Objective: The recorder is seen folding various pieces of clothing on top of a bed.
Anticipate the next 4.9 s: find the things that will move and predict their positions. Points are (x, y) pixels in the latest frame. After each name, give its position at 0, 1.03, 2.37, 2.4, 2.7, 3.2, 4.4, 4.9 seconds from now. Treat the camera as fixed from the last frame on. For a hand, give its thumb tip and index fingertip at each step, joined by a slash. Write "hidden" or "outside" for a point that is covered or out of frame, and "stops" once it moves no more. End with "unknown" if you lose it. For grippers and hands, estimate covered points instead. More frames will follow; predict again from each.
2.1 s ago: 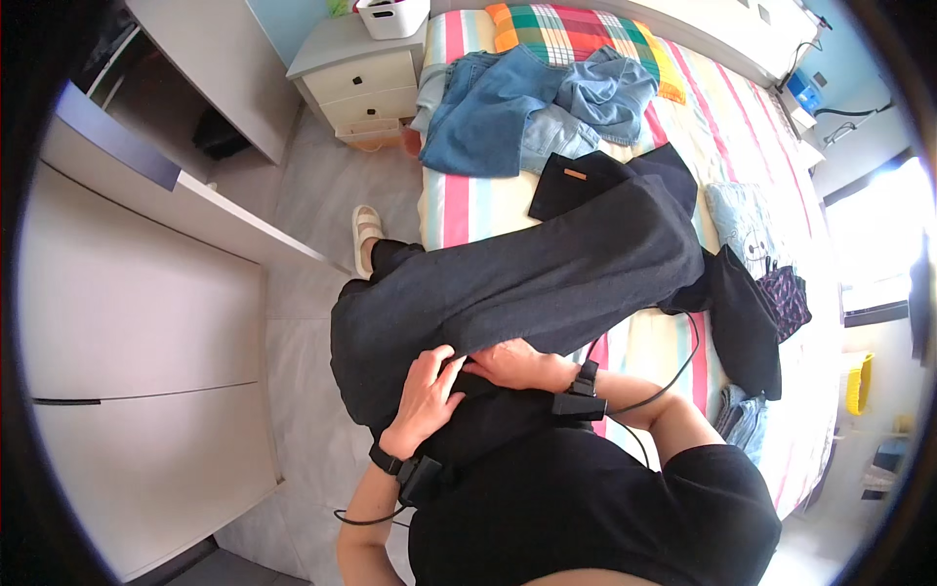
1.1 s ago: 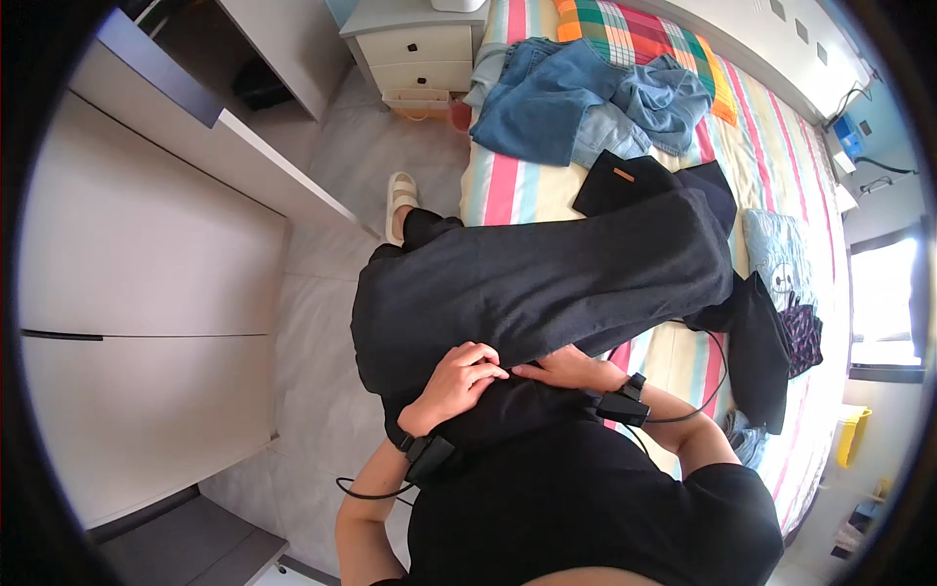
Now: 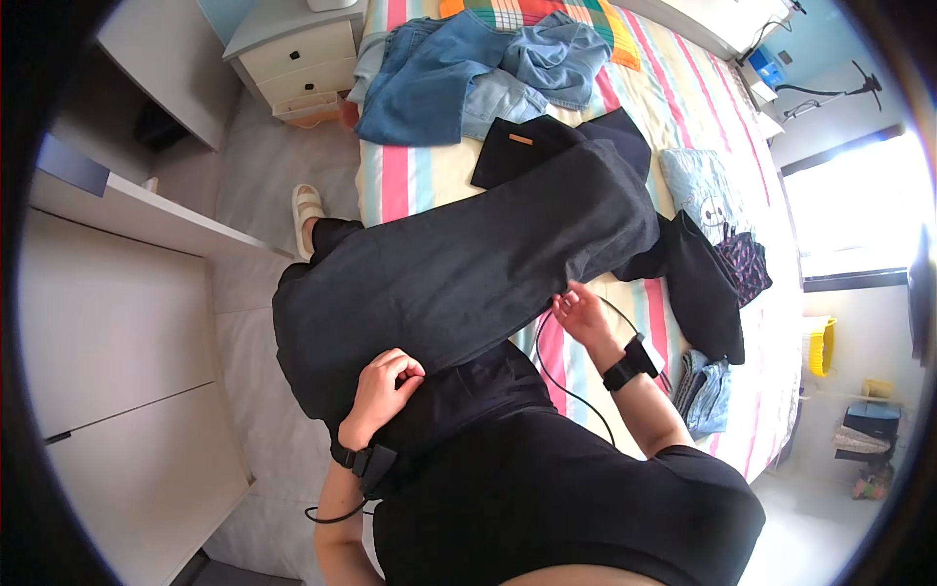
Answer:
dark grey trousers: (461, 271) (441, 280) (421, 282) (422, 282) (408, 298) (423, 289) (468, 255) (462, 260)
left hand: (419, 377)/(416, 374) (347, 374)/(336, 368) (275, 393)/(269, 383) (277, 392)/(271, 382) (277, 422)/(274, 413) (373, 337)/(355, 311) (414, 216)/(409, 206) (487, 256)/(463, 217)
right hand: (573, 286)/(569, 289) (658, 229)/(647, 232) (644, 232)/(636, 236) (646, 232)/(639, 237) (649, 223)/(633, 223) (707, 159)/(684, 147) (806, 160)/(784, 123) (783, 142)/(762, 105)

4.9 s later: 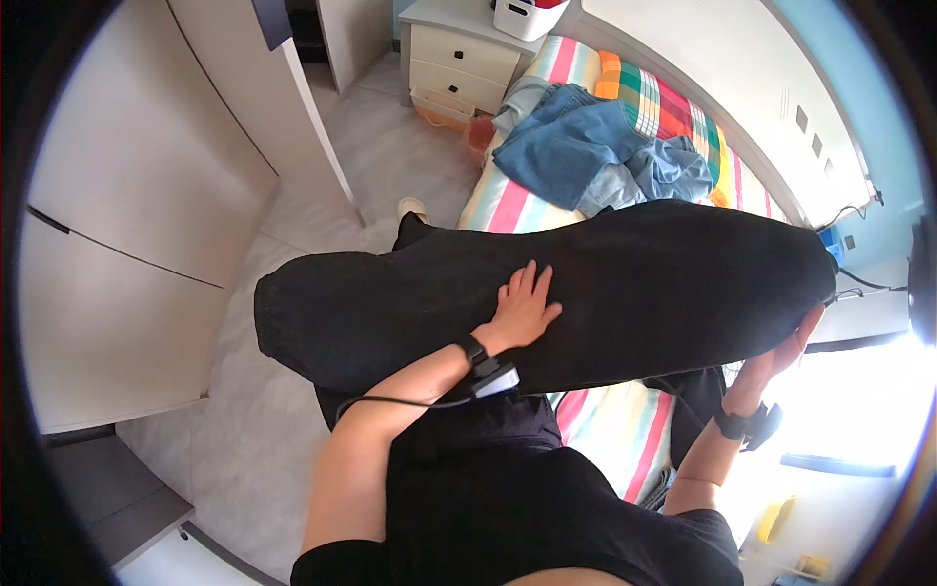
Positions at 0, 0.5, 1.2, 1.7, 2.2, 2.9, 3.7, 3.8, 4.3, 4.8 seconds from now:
dark grey trousers: (549, 308) (536, 309) (512, 317) (370, 312) (386, 318) (393, 313) (392, 313) (387, 318) (383, 320) (392, 321)
left hand: (555, 315)/(550, 274) (549, 308)/(523, 294) (440, 277)/(470, 274) (236, 337)/(263, 319) (268, 330)/(275, 328) (272, 313)/(286, 310) (287, 358)/(295, 357) (286, 361)/(294, 359) (277, 348)/(278, 341) (274, 369)/(273, 354)
right hand: (819, 310)/(815, 280) (824, 290)/(821, 261) (824, 256)/(809, 205) (410, 384)/(390, 356) (516, 332)/(514, 322) (491, 322)/(499, 282) (518, 285)/(516, 251) (508, 301)/(503, 271) (506, 303)/(506, 276) (532, 297)/(527, 288)

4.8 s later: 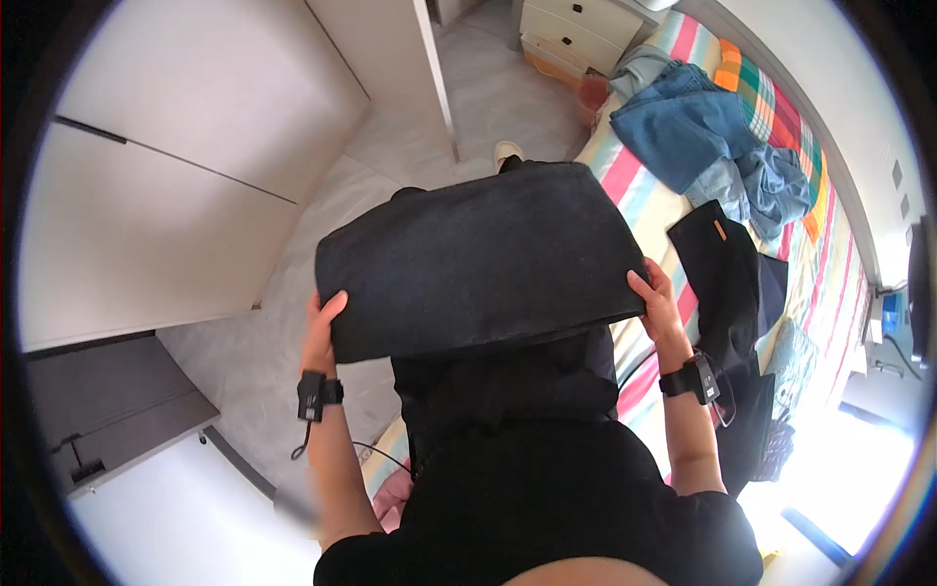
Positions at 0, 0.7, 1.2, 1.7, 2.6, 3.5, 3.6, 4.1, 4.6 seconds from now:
left hand: (346, 293)/(345, 276) (406, 290)/(362, 246) (410, 290)/(373, 255) (425, 276)/(386, 240) (415, 269)/(380, 238) stops
right hand: (631, 273)/(626, 261) (549, 281)/(560, 233) (547, 275)/(558, 226) (544, 284)/(560, 237) unknown

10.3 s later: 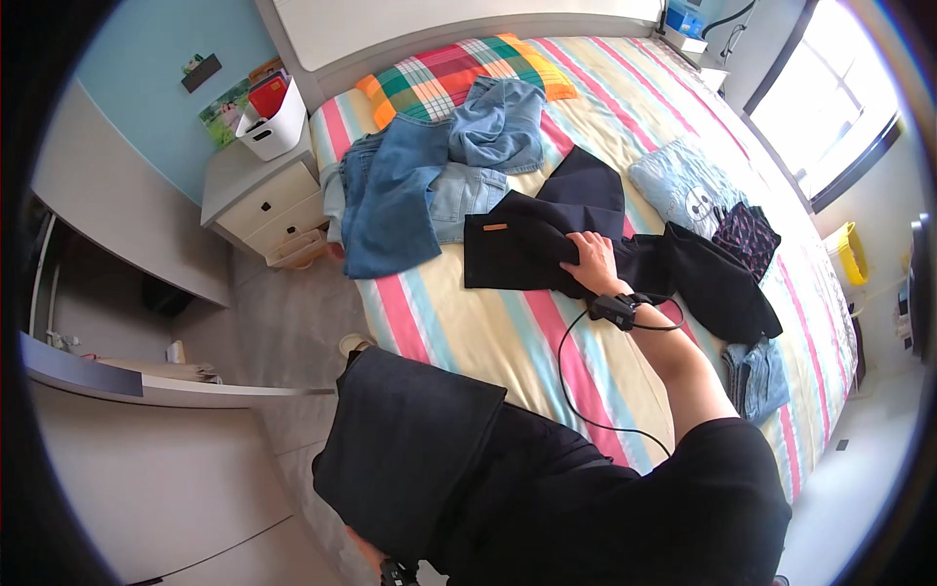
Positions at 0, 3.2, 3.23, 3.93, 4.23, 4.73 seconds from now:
black trousers with brown label: (622, 261) (672, 291) stops
folded light blue jeans: (756, 379) (718, 209) (693, 205) (415, 264) stops
folded navy garment: (586, 188) (586, 188) (586, 188) (586, 188) (586, 188) (571, 220)
right hand: (568, 264)/(570, 238) (763, 238)/(751, 223) (739, 226)/(727, 210) (546, 286)/(544, 281) (587, 273)/(577, 286) (587, 247)/(573, 263)

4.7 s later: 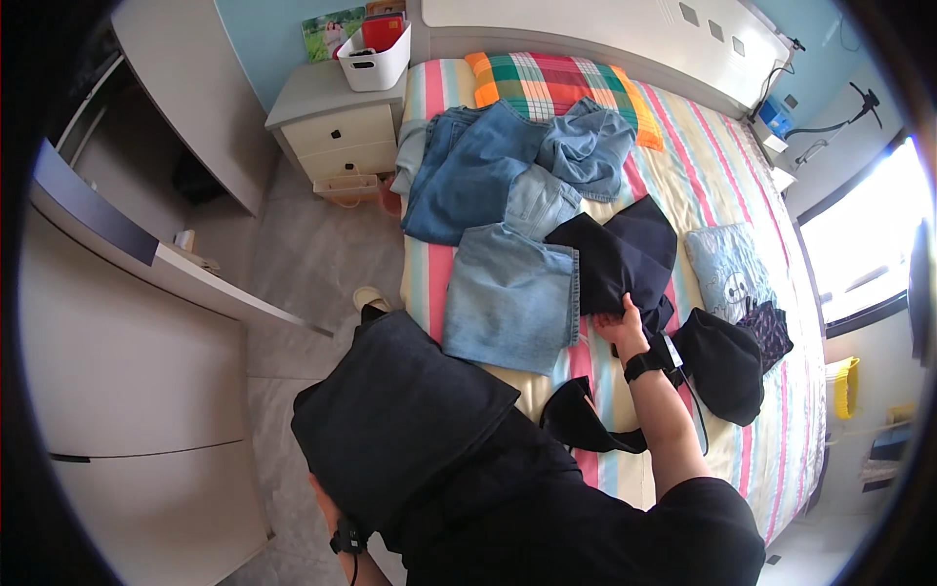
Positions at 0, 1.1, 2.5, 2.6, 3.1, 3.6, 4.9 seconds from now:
folded navy garment: (624, 259) (537, 286) (520, 289) (518, 288) (521, 291) (509, 294) (505, 302)
right hand: (626, 289)/(607, 299) (600, 271)/(594, 259) (528, 336)/(544, 323) (527, 336)/(542, 323) (529, 336)/(544, 323) (530, 334)/(544, 316) (531, 333)/(543, 315)

